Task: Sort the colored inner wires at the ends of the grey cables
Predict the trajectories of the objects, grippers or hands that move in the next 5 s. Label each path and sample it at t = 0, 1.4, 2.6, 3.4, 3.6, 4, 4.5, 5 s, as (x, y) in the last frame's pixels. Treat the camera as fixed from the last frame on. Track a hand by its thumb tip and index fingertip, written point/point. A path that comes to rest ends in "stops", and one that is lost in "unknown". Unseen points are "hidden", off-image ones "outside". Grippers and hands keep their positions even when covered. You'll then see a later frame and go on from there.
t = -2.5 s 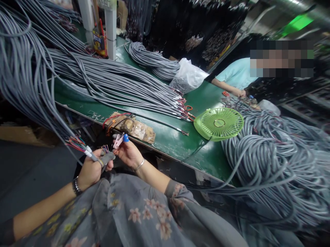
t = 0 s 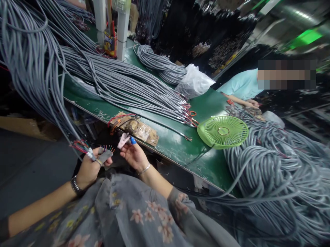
grey cable ends with colored inner wires: (92, 155) (102, 157) (97, 158) (98, 161) (96, 159) (97, 161) (98, 164) (99, 161)
left hand: (113, 152)/(110, 157) (107, 166)/(108, 163) (113, 156)/(113, 158) (114, 165)/(110, 173) (113, 162)/(109, 170) (116, 164)/(109, 173) (115, 167)/(108, 176) (114, 165)/(108, 171)
right hand: (128, 135)/(124, 142) (111, 162)/(111, 163) (100, 169)/(108, 166) (107, 158)/(114, 158) (117, 148)/(122, 152) (106, 159)/(111, 156) (122, 143)/(125, 148) (103, 161)/(113, 158)

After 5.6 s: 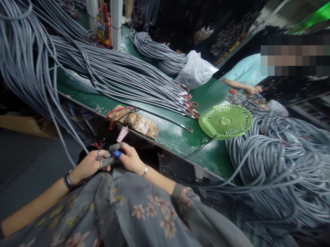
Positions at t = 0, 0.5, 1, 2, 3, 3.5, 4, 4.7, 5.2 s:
grey cable ends with colored inner wires: (99, 156) (96, 155) (95, 154) (93, 153) (90, 153) (89, 153) (97, 157) (89, 148) (96, 143)
left hand: (114, 163)/(110, 167) (115, 158)/(110, 164) (117, 157)/(110, 164) (115, 155)/(108, 163) (113, 157)/(108, 166) (112, 157)/(106, 166) (115, 159)/(109, 167) (115, 152)/(109, 161) (119, 150)/(112, 157)
right hand: (111, 153)/(113, 152) (105, 153)/(113, 152) (105, 152)/(113, 150) (108, 151)/(112, 150) (110, 151)/(113, 150) (112, 144)/(111, 147) (103, 155)/(113, 154) (124, 128)/(119, 138) (125, 125)/(116, 135)

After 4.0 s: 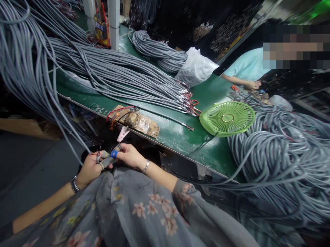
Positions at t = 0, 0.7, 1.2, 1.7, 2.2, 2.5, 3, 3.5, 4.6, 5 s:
grey cable ends with colored inner wires: (98, 157) (91, 149) (97, 144) (96, 145) (94, 145) (96, 142) (96, 145) (92, 146) (106, 158) (99, 152)
left hand: (116, 159)/(111, 167) (116, 152)/(110, 161) (120, 150)/(114, 157) (120, 152)/(113, 161) (119, 150)/(114, 157) (120, 148)/(115, 155) (120, 151)/(115, 159) (118, 149)/(113, 155) (117, 161)/(116, 166) (119, 156)/(111, 163)
right hand: (104, 155)/(115, 154) (124, 128)/(120, 138) (126, 125)/(117, 135) (128, 123)/(117, 134) (127, 123)/(118, 135) (125, 121)/(116, 132) (127, 122)/(119, 132) (126, 125)/(116, 135) (112, 156)/(115, 155) (113, 155)/(116, 151)

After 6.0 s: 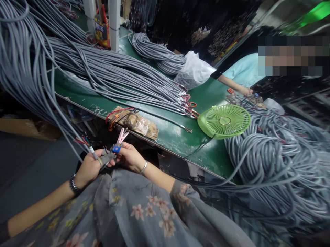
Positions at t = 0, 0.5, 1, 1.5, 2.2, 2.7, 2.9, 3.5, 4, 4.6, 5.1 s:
grey cable ends with colored inner wires: (93, 152) (96, 152) (91, 150) (98, 139) (96, 144) (96, 148) (99, 147) (98, 155) (97, 155) (87, 151) (95, 143)
left hand: (118, 156)/(111, 165) (117, 158)/(111, 164) (116, 155)/(110, 164) (121, 151)/(114, 155) (120, 154)/(112, 161) (120, 152)/(116, 160) (122, 151)/(116, 158) (117, 159)/(114, 164) (118, 158)/(113, 165) (114, 152)/(110, 157) (121, 149)/(115, 157)
right hand: (109, 148)/(115, 150) (116, 142)/(116, 152) (125, 134)/(124, 143) (124, 125)/(116, 135) (127, 125)/(117, 135) (124, 124)/(116, 134) (125, 122)/(117, 132) (115, 153)/(117, 152) (113, 154)/(115, 151) (124, 139)/(119, 144) (123, 125)/(118, 135)

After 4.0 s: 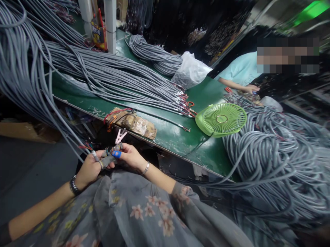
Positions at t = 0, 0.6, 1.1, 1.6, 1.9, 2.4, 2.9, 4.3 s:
grey cable ends with colored inner wires: (95, 156) (86, 153) (93, 144) (95, 148) (91, 148) (93, 146) (93, 147) (98, 157)
left hand: (116, 159)/(112, 165) (113, 153)/(109, 158) (120, 149)/(113, 158) (120, 154)/(113, 161) (117, 153)/(113, 159) (119, 150)/(112, 158) (118, 152)/(114, 156) (117, 160)/(114, 165)
right hand: (111, 155)/(114, 152) (122, 140)/(118, 145) (121, 126)/(117, 136) (123, 125)/(116, 136) (121, 128)/(116, 136) (124, 126)/(115, 136) (125, 125)/(116, 135) (112, 154)/(115, 153)

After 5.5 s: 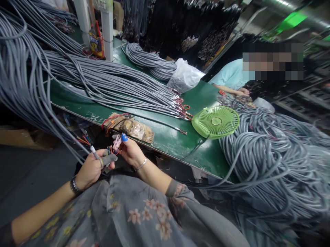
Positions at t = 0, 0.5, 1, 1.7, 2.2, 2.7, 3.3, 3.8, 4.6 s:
grey cable ends with colored inner wires: (94, 152) (88, 156) (87, 153) (86, 158) (87, 158) (83, 156) (86, 156) stops
left hand: (119, 157)/(113, 164) (115, 159)/(111, 165) (116, 155)/(110, 160) (113, 159)/(109, 165) (112, 160)/(109, 166) (112, 157)/(107, 161) (113, 158)/(109, 164) (112, 160)/(109, 162) (115, 158)/(109, 161)
right hand: (120, 131)/(115, 140) (119, 133)/(114, 142) (120, 134)/(115, 142) (115, 151)/(113, 153) (109, 156)/(114, 157) (122, 136)/(119, 146) (110, 153)/(114, 154) (119, 137)/(117, 146) (125, 130)/(116, 141)

